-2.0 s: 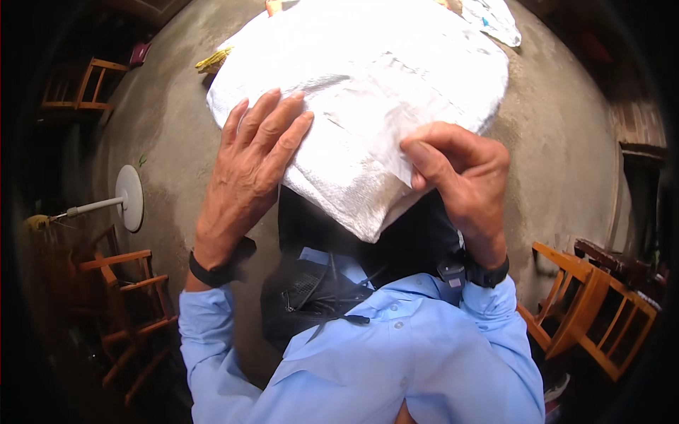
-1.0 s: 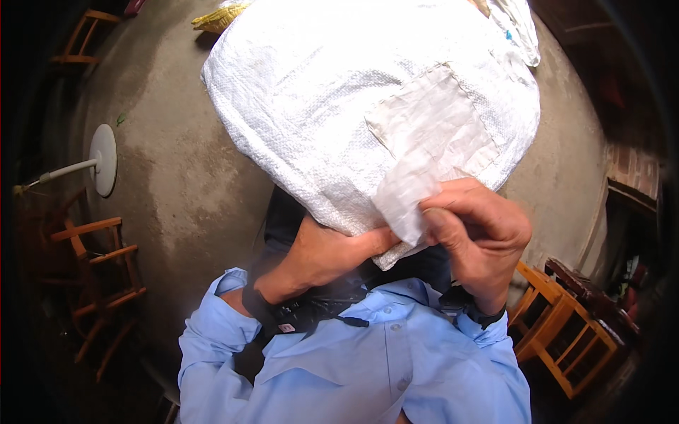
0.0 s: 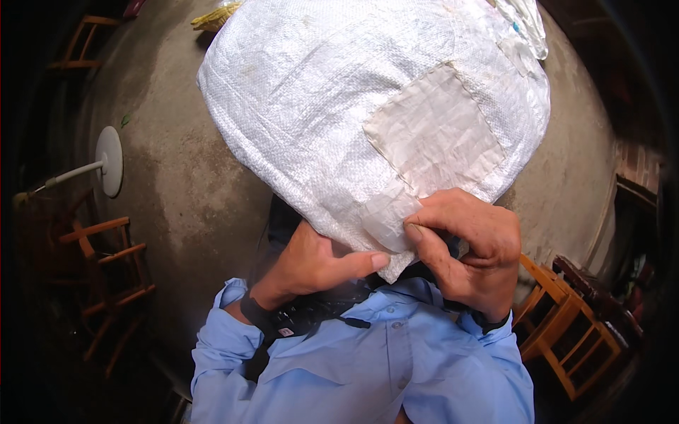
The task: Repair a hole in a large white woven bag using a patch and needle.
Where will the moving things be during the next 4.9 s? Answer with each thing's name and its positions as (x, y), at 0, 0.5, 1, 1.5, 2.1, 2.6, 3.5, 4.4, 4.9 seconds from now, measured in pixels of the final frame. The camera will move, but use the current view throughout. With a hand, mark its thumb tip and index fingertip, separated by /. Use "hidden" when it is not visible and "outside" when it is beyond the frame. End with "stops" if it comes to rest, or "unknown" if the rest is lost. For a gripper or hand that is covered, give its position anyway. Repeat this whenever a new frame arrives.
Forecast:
large white woven bag: (375, 95) (378, 94) (376, 93) (368, 105) (391, 104) (394, 107) (392, 112) stops
small white fabric patch: (389, 219) (387, 215) (384, 216) (355, 235) (330, 211) (325, 205) (326, 208) (322, 216) (327, 205)
left hand: (383, 259)/(386, 213) (381, 212)/(381, 185) (375, 208)/(373, 179) (337, 226)/(342, 187) (335, 203)/(342, 165) (319, 199)/(324, 170) (315, 200)/(315, 165) (305, 222)/(305, 162) (321, 211)/(322, 173)
right hand: (419, 229)/(420, 219) (409, 234)/(414, 224) (415, 220)/(418, 208) (399, 260)/(395, 249) (359, 207)/(355, 197) (350, 197)/(347, 186) (353, 200)/(353, 182) (353, 226)/(351, 218) (353, 197)/(354, 188)

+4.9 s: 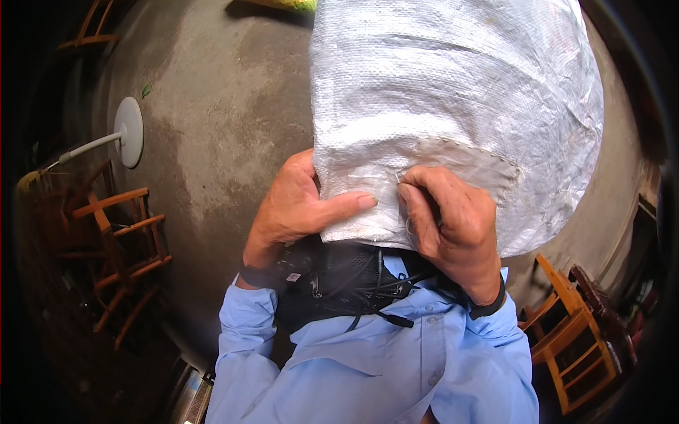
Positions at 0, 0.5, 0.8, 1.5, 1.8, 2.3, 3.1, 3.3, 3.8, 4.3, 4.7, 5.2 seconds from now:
sewing needle with white thread: (400, 180) hidden hidden hidden hidden hidden hidden (447, 171) (437, 173) (394, 186) (392, 176) (448, 173)
left hand: (371, 201)/(372, 159) (380, 201)/(378, 156) (374, 217)/(371, 158) (373, 217)/(370, 162) (378, 223)/(374, 161) (379, 214)/(375, 159) (381, 177)/(380, 156) (380, 175)/(379, 155) (381, 175)/(380, 154) (379, 175)/(379, 152) (383, 173)/(381, 150) (381, 165)/(378, 142)
right hand: (408, 190)/(412, 182) (413, 187)/(414, 179) (417, 202)/(414, 194) (413, 205)/(412, 196) (417, 182)/(418, 174) (417, 181)/(420, 175) (422, 180)/(424, 176) (447, 179)/(449, 167) (432, 186)/(433, 172) (404, 190)/(407, 183) (397, 184)/(402, 174) (443, 191)/(443, 172)

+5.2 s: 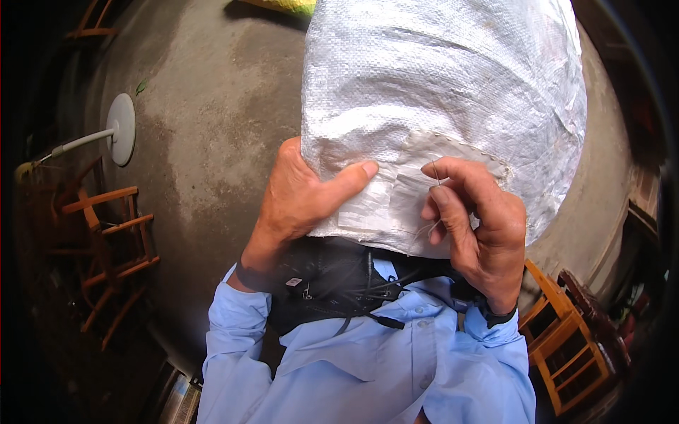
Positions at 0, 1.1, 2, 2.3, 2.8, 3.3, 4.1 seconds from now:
sewing needle with white thread: (437, 175) (399, 173) stops
right hand: (432, 192)/(432, 174) (419, 188)/(417, 176) (425, 189)/(416, 173) (421, 189)/(418, 176) (415, 185)/(415, 175) stops

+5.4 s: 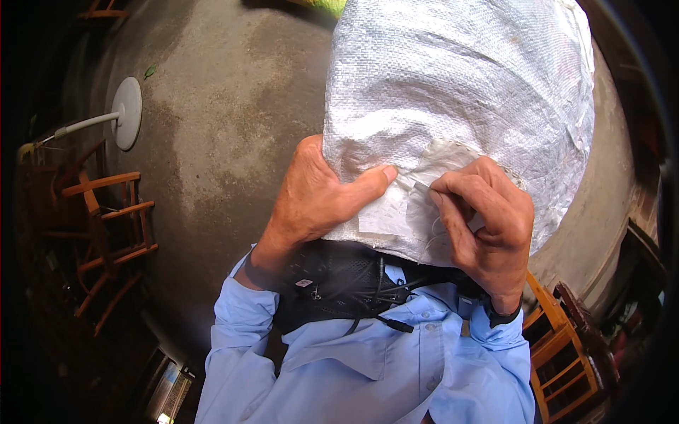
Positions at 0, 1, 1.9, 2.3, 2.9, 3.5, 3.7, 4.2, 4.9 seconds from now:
small white fabric patch: (386, 207) (385, 207) (385, 206) (384, 206) (385, 207) (386, 209) (385, 208) (386, 208) (373, 201)
sewing needle with white thread: (422, 184) (419, 183) (419, 184) (416, 182) (414, 185) (413, 185) (412, 183) (412, 183) (401, 178)
left hand: (390, 173)/(391, 147) (393, 171)/(392, 150) (392, 171)/(390, 151) (391, 171)/(392, 151) (389, 173)/(390, 148) (391, 173)/(392, 149) (392, 173)/(392, 150) (392, 173)/(388, 153) (375, 169)/(374, 151)
right hand: (442, 196)/(445, 186) (439, 198)/(442, 187) (437, 197)/(439, 186) (432, 194)/(435, 181) (431, 194)/(434, 182) (430, 194)/(434, 182) (433, 194)/(436, 183) (438, 195)/(429, 180) (421, 187)/(419, 174)

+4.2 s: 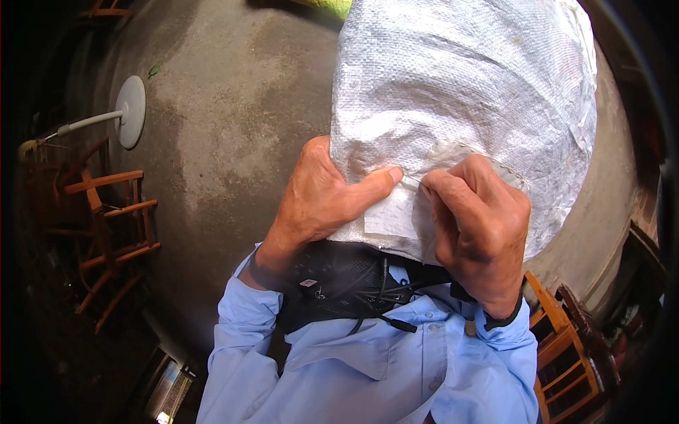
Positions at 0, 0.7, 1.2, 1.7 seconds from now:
small white fabric patch: (392, 208) (379, 201) (383, 202) (386, 202)
left hand: (398, 173)/(394, 153) (381, 169)/(380, 151) (385, 168)/(381, 148) (387, 169)/(385, 149)
right hand: (444, 195)/(435, 180) (427, 187)/(425, 174) stops

